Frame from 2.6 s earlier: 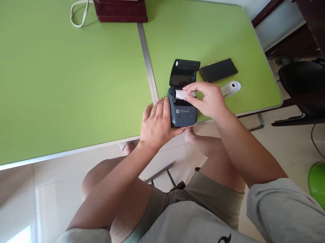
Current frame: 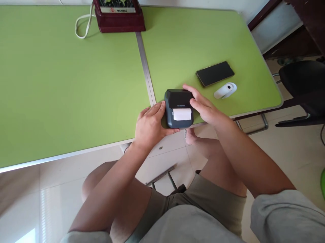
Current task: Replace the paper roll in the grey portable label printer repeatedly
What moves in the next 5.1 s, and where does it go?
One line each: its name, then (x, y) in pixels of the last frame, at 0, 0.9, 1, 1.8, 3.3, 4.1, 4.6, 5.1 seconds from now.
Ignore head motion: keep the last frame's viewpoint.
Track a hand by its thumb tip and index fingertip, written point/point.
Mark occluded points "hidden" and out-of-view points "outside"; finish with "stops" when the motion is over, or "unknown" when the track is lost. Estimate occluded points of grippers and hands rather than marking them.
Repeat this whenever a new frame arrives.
white paper roll with wide black core: hidden (180, 103) (180, 103) (217, 93) (203, 92) stops
white paper roll with narrow core: (225, 90) (225, 90) (225, 90) hidden (224, 92) (186, 93) (178, 100) (178, 107)
left hand: (180, 128)/(166, 102) (180, 129)/(166, 102) (181, 130)/(165, 102) (183, 129)/(161, 100) (182, 129)/(161, 101) (183, 129)/(162, 102) (182, 129)/(163, 101) (180, 129)/(177, 110)
right hand: (187, 100)/(180, 87) (187, 91)/(188, 82) (186, 90)/(190, 85) (209, 91)/(206, 84) (213, 97)/(222, 80) (185, 100)/(181, 88) (182, 97)/(178, 100) (186, 108)/(183, 110)

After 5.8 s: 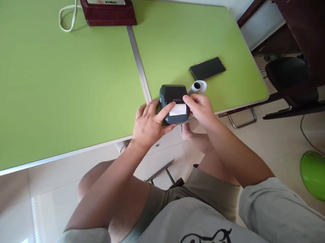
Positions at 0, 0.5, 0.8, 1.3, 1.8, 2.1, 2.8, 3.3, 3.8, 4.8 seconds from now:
white paper roll with wide black core: (197, 88) (197, 88) (197, 88) (197, 88) (197, 88) (197, 88) (197, 88) (197, 88) (199, 86) (173, 101)
white paper roll with narrow core: hidden hidden hidden hidden (175, 99) (175, 99) (224, 84) (217, 81) stops
left hand: (175, 124)/(171, 103) (176, 124)/(163, 97) (178, 123)/(162, 98) (175, 124)/(162, 98) (176, 124)/(160, 99) (175, 125)/(161, 99) (177, 123)/(160, 98) (177, 123)/(160, 98) (175, 126)/(160, 99) (175, 124)/(172, 104)
right hand: (181, 95)/(194, 108) (181, 97)/(192, 108) (185, 93)/(192, 108) (179, 103)/(193, 108) (179, 85)/(189, 87) (174, 101)/(172, 95) (211, 85)/(218, 85) (201, 90)/(204, 71) (192, 94)/(196, 77) (180, 107)/(180, 110)

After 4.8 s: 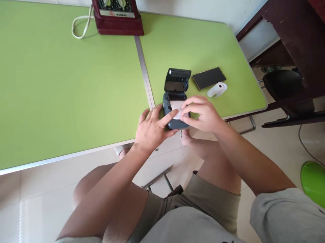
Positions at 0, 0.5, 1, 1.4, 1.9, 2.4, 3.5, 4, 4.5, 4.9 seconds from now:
white paper roll with wide black core: (177, 107) hidden hidden hidden hidden hidden (202, 98) (205, 93) (201, 92) (201, 92)
left hand: (177, 129)/(175, 110) (177, 129)/(175, 112) (176, 130)/(172, 105) (181, 128)/(165, 103) stops
right hand: (183, 113)/(184, 116) (198, 87)/(196, 82) (181, 105)/(177, 92) (194, 94)/(189, 93) (188, 97)/(183, 92) (181, 108)/(185, 92) (202, 102)/(194, 85) (193, 95)/(201, 97) (202, 94)/(205, 79) (212, 96)/(216, 81)

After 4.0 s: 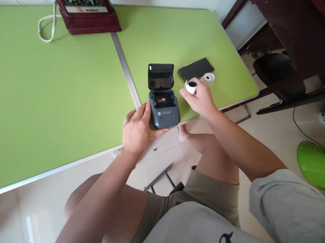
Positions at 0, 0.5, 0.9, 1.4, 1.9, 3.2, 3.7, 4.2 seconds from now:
white paper roll with narrow core: (207, 80) (207, 80) (204, 82) (163, 97) (153, 105) hidden hidden hidden
left hand: (171, 127)/(149, 103) (171, 127)/(151, 103) (171, 127)/(151, 102) (171, 130)/(151, 103) (171, 129)/(151, 102) (172, 129)/(162, 102) (169, 126)/(148, 98) (172, 129)/(152, 103)
right hand: (180, 91)/(188, 92) (189, 89)/(190, 71) (200, 89)/(202, 73) (174, 99)/(164, 88) (168, 100)/(166, 105) (166, 97)/(184, 105) (167, 97)/(181, 107) (168, 93)/(183, 107)

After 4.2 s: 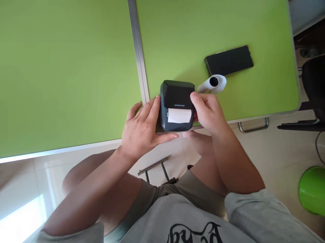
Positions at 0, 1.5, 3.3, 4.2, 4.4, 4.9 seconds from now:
left hand: (180, 135)/(163, 96) (129, 80)/(131, 100) (111, 80)/(118, 80) (178, 133)/(166, 98) (178, 135)/(167, 96) (177, 133)/(165, 96)
right hand: (187, 89)/(200, 110) (187, 95)/(198, 113) (188, 95)/(197, 112) (187, 97)/(197, 114) (185, 98)/(196, 112) (184, 100)/(195, 112)

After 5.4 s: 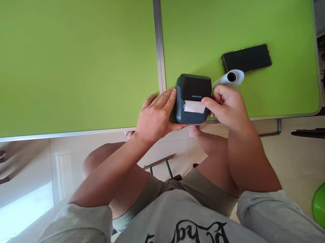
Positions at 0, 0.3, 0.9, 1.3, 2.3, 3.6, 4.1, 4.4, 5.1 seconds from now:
white paper roll with wide black core: (230, 79) (230, 79) (230, 79) (230, 79) (230, 80) (198, 82) (193, 97) (193, 97) hidden
white paper roll with narrow core: hidden (196, 92) (194, 94) (290, 70) hidden (259, 75) stops
left hand: (190, 125)/(178, 90) (189, 125)/(179, 90) (187, 125)/(176, 90) (187, 126)/(177, 90) (188, 126)/(176, 89) (187, 123)/(177, 88) (182, 121)/(188, 101) (184, 121)/(188, 103) (182, 123)/(181, 90)
right hand: (197, 98)/(216, 105) (212, 72)/(228, 82) (195, 95)/(188, 88) (301, 65)/(270, 48) (220, 85)/(231, 64) (199, 90)/(196, 88) (217, 89)/(210, 85) (227, 72)/(229, 48) (196, 92)/(195, 78)

